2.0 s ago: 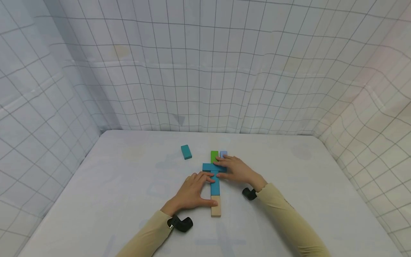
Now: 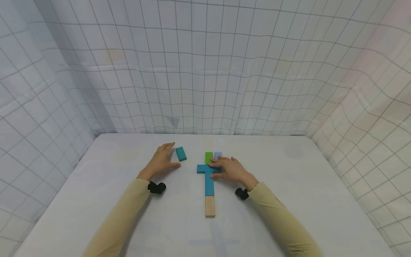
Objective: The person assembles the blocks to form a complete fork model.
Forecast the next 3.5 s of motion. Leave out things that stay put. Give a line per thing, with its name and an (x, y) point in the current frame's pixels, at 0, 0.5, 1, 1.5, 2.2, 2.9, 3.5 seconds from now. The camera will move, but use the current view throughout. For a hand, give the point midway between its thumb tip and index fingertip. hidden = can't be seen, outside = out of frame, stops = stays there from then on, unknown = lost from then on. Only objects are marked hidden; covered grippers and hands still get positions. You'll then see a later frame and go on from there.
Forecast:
small teal block: (181, 153) (181, 153) (192, 155) (195, 157) (198, 158) stops
left hand: (171, 154) (174, 154) (184, 155) (188, 158) (190, 158) stops

